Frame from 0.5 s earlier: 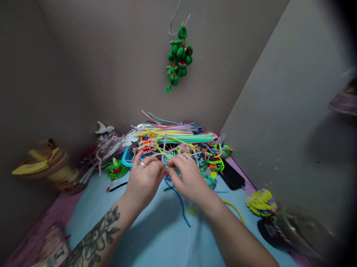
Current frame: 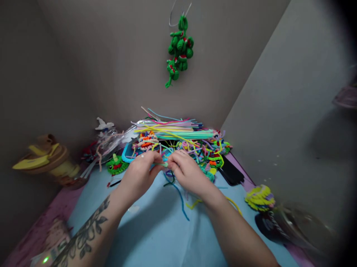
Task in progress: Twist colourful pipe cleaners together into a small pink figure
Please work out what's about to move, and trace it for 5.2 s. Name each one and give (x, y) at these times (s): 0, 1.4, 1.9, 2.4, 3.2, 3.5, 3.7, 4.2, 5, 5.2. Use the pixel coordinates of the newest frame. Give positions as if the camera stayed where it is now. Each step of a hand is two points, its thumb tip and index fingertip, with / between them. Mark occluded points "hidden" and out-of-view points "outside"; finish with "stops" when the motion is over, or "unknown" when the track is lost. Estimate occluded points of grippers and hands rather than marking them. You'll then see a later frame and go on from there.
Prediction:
looped pastel pipe cleaner frame: (166, 164) (153, 154) (153, 155) (155, 154) (162, 151) (163, 155) (163, 155) (169, 159) stops
left hand: (162, 165)/(161, 162) (141, 148)/(139, 149) (139, 148)/(138, 150) (139, 146)/(136, 152) (156, 155)/(157, 155) (162, 161)/(161, 156) (163, 162)/(163, 160) (166, 169)/(166, 171) (168, 171)/(168, 174) (156, 156)/(158, 157)

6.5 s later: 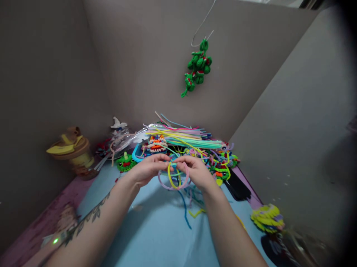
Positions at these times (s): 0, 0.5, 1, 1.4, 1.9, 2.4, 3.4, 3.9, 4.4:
looped pastel pipe cleaner frame: (173, 176) (172, 167) (173, 159) (170, 154) (172, 154) (174, 154) (175, 168) (173, 174) (175, 172)
left hand: (172, 164)/(171, 161) (172, 162)/(166, 156) (170, 165)/(168, 164) (169, 167)/(170, 171) (171, 167)/(171, 168) (171, 167)/(169, 167) (171, 167)/(171, 159) (170, 165)/(171, 168) (172, 165)/(172, 170)
right hand: (176, 164)/(173, 164) (197, 151)/(195, 145) (180, 164)/(173, 162) (179, 164)/(174, 163) (179, 164)/(175, 164) (176, 166)/(174, 166) (178, 166)/(178, 173) (173, 166)/(176, 171) (174, 167)/(178, 173)

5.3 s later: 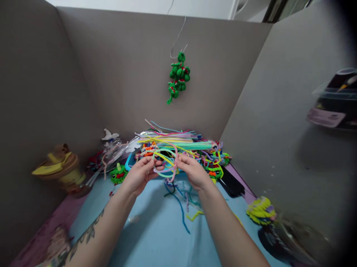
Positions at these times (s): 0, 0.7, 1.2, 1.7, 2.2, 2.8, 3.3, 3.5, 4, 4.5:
looped pastel pipe cleaner frame: (166, 162) (166, 162) (167, 168) (171, 171) (171, 172) (169, 188) (170, 187) (169, 187) (167, 184) (168, 182)
left hand: (157, 160)/(155, 160) (167, 169)/(158, 162) (164, 171)/(158, 163) (165, 180)/(163, 175) (161, 184)/(164, 176) (170, 176)/(169, 184) (171, 174)/(169, 183) (169, 172)/(167, 181) (167, 169)/(165, 177) (167, 171)/(169, 175)
right hand: (174, 161)/(177, 168) (173, 161)/(176, 163) (178, 157)/(180, 154) (182, 157)/(177, 157) (179, 160)/(182, 163) (168, 172)/(171, 173) (167, 171)/(169, 169) stops

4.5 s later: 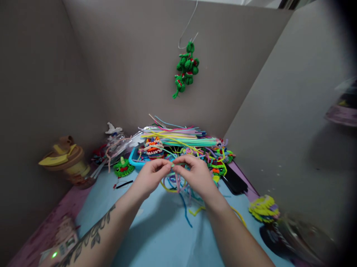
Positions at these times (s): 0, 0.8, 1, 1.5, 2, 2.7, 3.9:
looped pastel pipe cleaner frame: (173, 177) (174, 178) (174, 177) (175, 174) (172, 162) (173, 165) (171, 165)
left hand: (173, 166)/(174, 170) (175, 168)/(173, 174) (172, 165)/(172, 168) (165, 163)/(164, 167) (159, 157)/(164, 156) (170, 160)/(166, 164) (172, 167)/(169, 174)
right hand: (174, 167)/(172, 165) (175, 166)/(174, 169) (179, 165)/(178, 169) (182, 153)/(177, 155) (182, 157)/(181, 153) (178, 160)/(179, 161) (175, 164)/(168, 163)

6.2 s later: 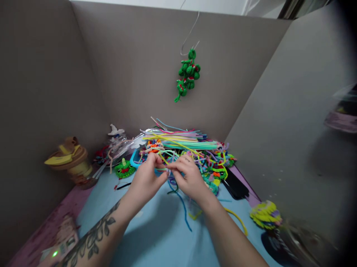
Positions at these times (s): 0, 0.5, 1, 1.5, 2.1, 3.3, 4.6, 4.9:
looped pastel pipe cleaner frame: (169, 165) (168, 162) (170, 164) (166, 163) (173, 176) (171, 182) (174, 179) (173, 178)
left hand: (165, 172)/(160, 166) (164, 172)/(165, 171) (167, 172)/(167, 168) (160, 156)/(157, 154) (168, 161)/(169, 171) (166, 166)/(164, 166) (172, 176)/(168, 171) (170, 171)/(165, 168)
right hand: (173, 168)/(166, 170) (170, 169)/(168, 174) (172, 168)/(169, 172) (175, 158)/(172, 155) (176, 169)/(173, 170) (176, 167)/(171, 169) (174, 173)/(170, 173) (173, 173)/(169, 172)

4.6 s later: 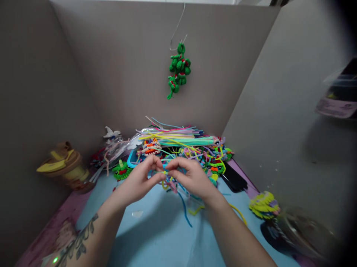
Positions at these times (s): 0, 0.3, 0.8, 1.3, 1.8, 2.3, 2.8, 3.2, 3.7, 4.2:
looped pastel pipe cleaner frame: (169, 178) (168, 176) (168, 170) (166, 167) (168, 172) (165, 171) (173, 171) (171, 175) (173, 178) (172, 175)
left hand: (167, 175)/(163, 170) (165, 170)/(160, 167) (161, 168)/(154, 169) (161, 168)/(162, 170) (162, 167)/(164, 162) (157, 157)/(153, 154) (157, 155)/(155, 161) (168, 166)/(161, 164) (169, 172)/(170, 172) (170, 170)/(166, 169)
right hand: (169, 172)/(165, 172) (168, 172)/(163, 171) (168, 168)/(161, 170) (170, 165)/(165, 167) (171, 166)/(164, 167) (173, 160)/(168, 164) (177, 156)/(176, 159) (171, 161)/(171, 165) stops

